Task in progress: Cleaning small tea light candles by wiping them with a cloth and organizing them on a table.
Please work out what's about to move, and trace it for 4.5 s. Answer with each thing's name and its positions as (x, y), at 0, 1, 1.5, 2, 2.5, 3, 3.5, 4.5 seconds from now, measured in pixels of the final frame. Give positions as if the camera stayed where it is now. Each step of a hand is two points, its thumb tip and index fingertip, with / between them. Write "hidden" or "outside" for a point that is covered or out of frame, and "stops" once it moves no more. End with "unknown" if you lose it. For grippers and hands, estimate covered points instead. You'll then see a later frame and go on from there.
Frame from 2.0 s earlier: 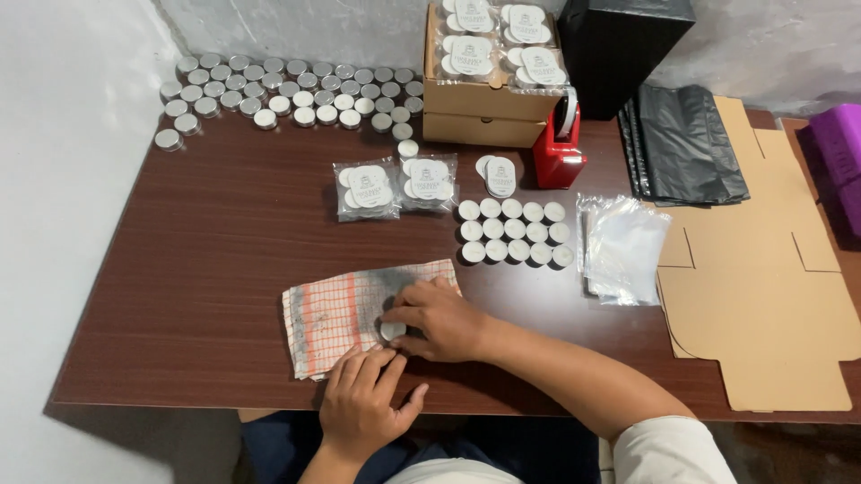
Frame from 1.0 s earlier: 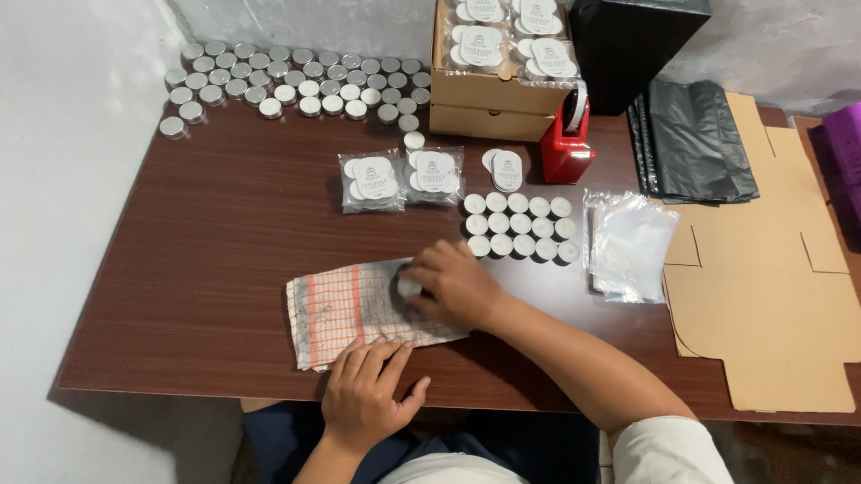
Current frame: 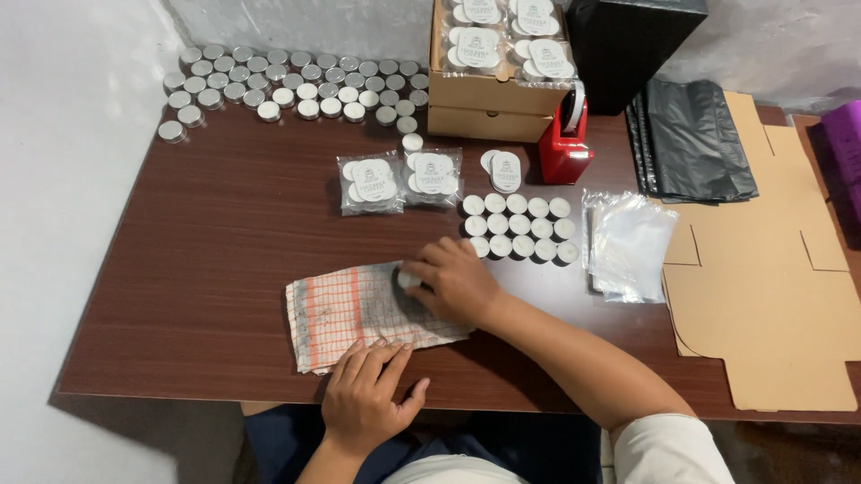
white tea light candle in metal cup: (409, 278) (416, 275) (405, 301) (412, 293) (415, 284) (402, 319) (419, 271) (412, 281)
right hand: (406, 292)/(401, 267) (410, 288)/(412, 264) (399, 315)/(396, 290) (405, 309)/(404, 284) (408, 296)/(409, 276) (397, 335)/(396, 311) (411, 283)/(413, 259) (402, 294)/(404, 270)

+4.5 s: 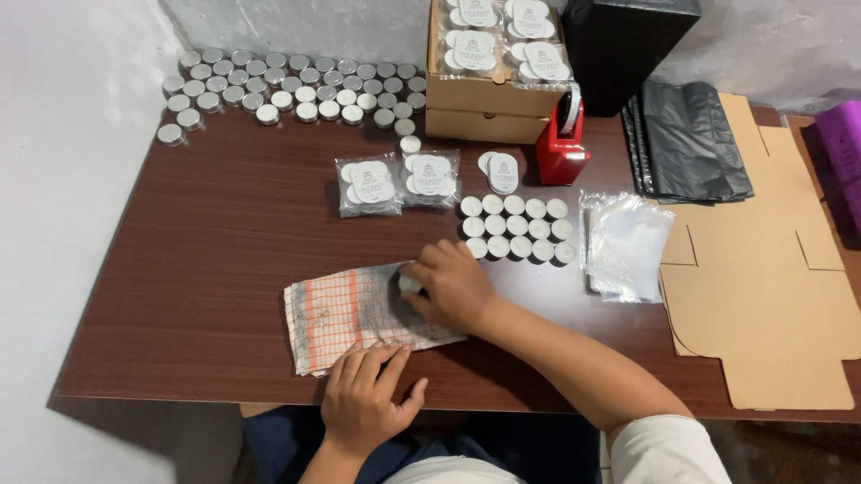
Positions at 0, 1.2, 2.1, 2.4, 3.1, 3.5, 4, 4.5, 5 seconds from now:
white tea light candle in metal cup: (410, 282) (411, 279) (405, 295) (408, 300) (412, 283) (409, 283) (410, 282) (399, 317) (405, 299)
right hand: (401, 295)/(403, 272) (395, 294)/(409, 269) (401, 312)/(391, 286) (437, 304)/(386, 291) (412, 292)/(400, 275) (411, 298)/(402, 282) (413, 285)/(399, 274) (404, 329)/(390, 313) (405, 305)/(402, 298)

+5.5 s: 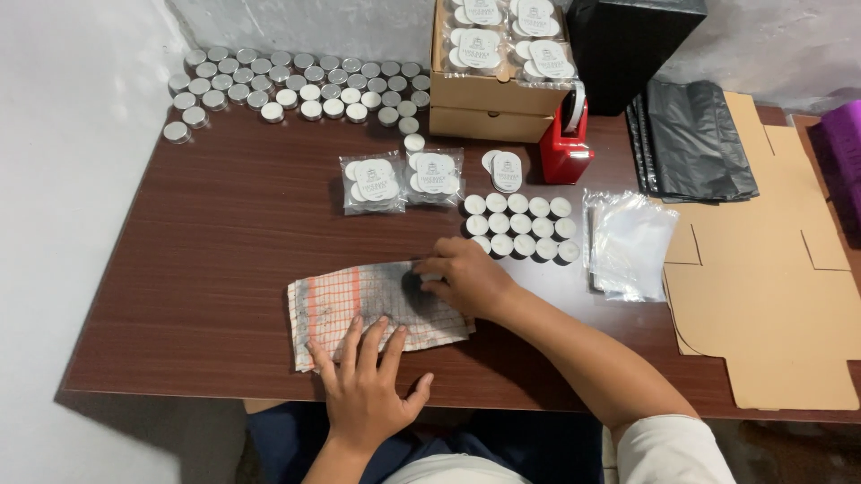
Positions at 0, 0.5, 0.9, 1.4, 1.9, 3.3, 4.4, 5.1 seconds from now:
white tea light candle in metal cup: (428, 276) (409, 307) (427, 273) (412, 298) (416, 295) (428, 315) (434, 294) (425, 321)
left hand: (429, 373)/(403, 333) (428, 374)/(401, 335) (428, 373)/(403, 333) (427, 373)/(402, 333) (436, 375)/(404, 324) (434, 342)/(401, 285) stops
right hand: (422, 287)/(415, 271) (410, 314)/(402, 302) (427, 279)/(421, 264) (414, 312)/(406, 297) (415, 305)/(408, 289) (425, 338)/(419, 306) (431, 307)/(423, 280) (424, 335)/(413, 312)

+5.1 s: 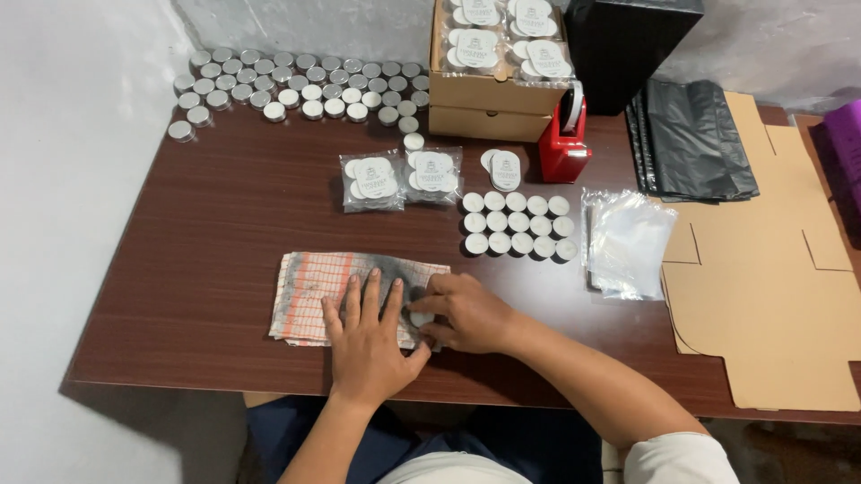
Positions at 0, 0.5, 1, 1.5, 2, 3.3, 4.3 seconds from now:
white tea light candle in metal cup: (421, 317) (439, 284) (428, 296) (421, 321) (438, 281) (432, 303) (421, 317)
right hand: (420, 331)/(410, 308) (435, 297)/(425, 275) (424, 309)/(415, 285) (423, 336)/(408, 313) (434, 296)/(428, 270) (427, 318)/(418, 295) (416, 335)/(407, 309)

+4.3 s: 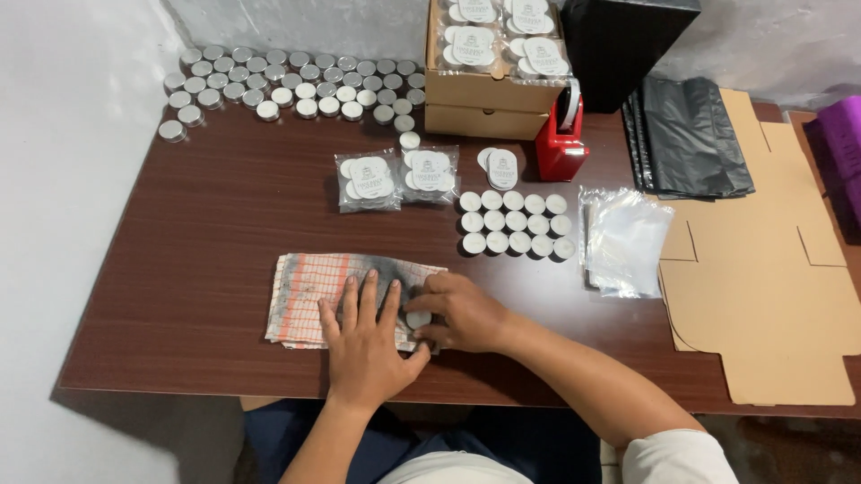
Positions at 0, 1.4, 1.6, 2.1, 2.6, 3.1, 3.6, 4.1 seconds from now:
white tea light candle in metal cup: (418, 319) hidden hidden (421, 285) (430, 285) (417, 315) (427, 297) (432, 281)
right hand: (414, 337)/(405, 310) (425, 326)/(407, 288) (435, 308)/(413, 276) (432, 320)/(422, 310) (425, 299)/(422, 274) (410, 334)/(412, 305) (422, 312)/(418, 288) (424, 296)/(429, 272)

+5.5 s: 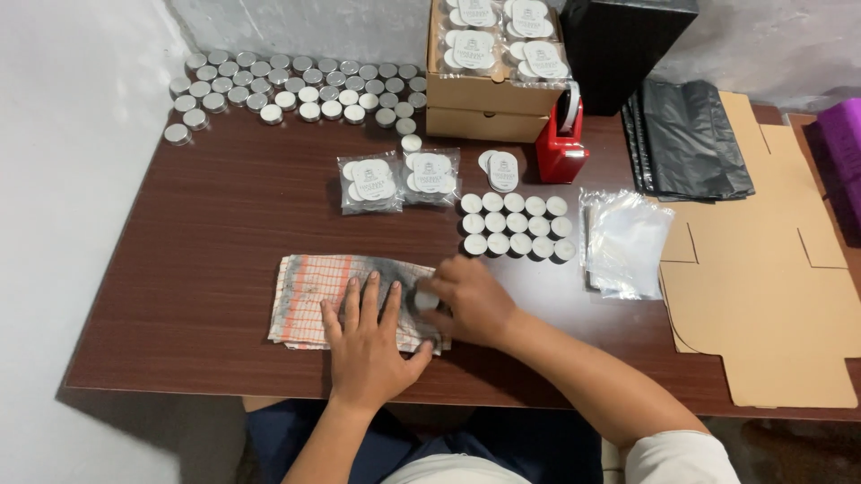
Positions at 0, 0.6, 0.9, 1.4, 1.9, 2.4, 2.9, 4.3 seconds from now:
white tea light candle in metal cup: (426, 300) (427, 295) (430, 293) (430, 286) (423, 317) (441, 279) (432, 301) (426, 301)
right hand: (419, 311)/(419, 289) (423, 310)/(419, 286) (422, 308)/(420, 285) (423, 299)/(424, 277) (422, 333)/(413, 311) (438, 290)/(430, 270) (429, 317)/(419, 295) (423, 315)/(418, 290)

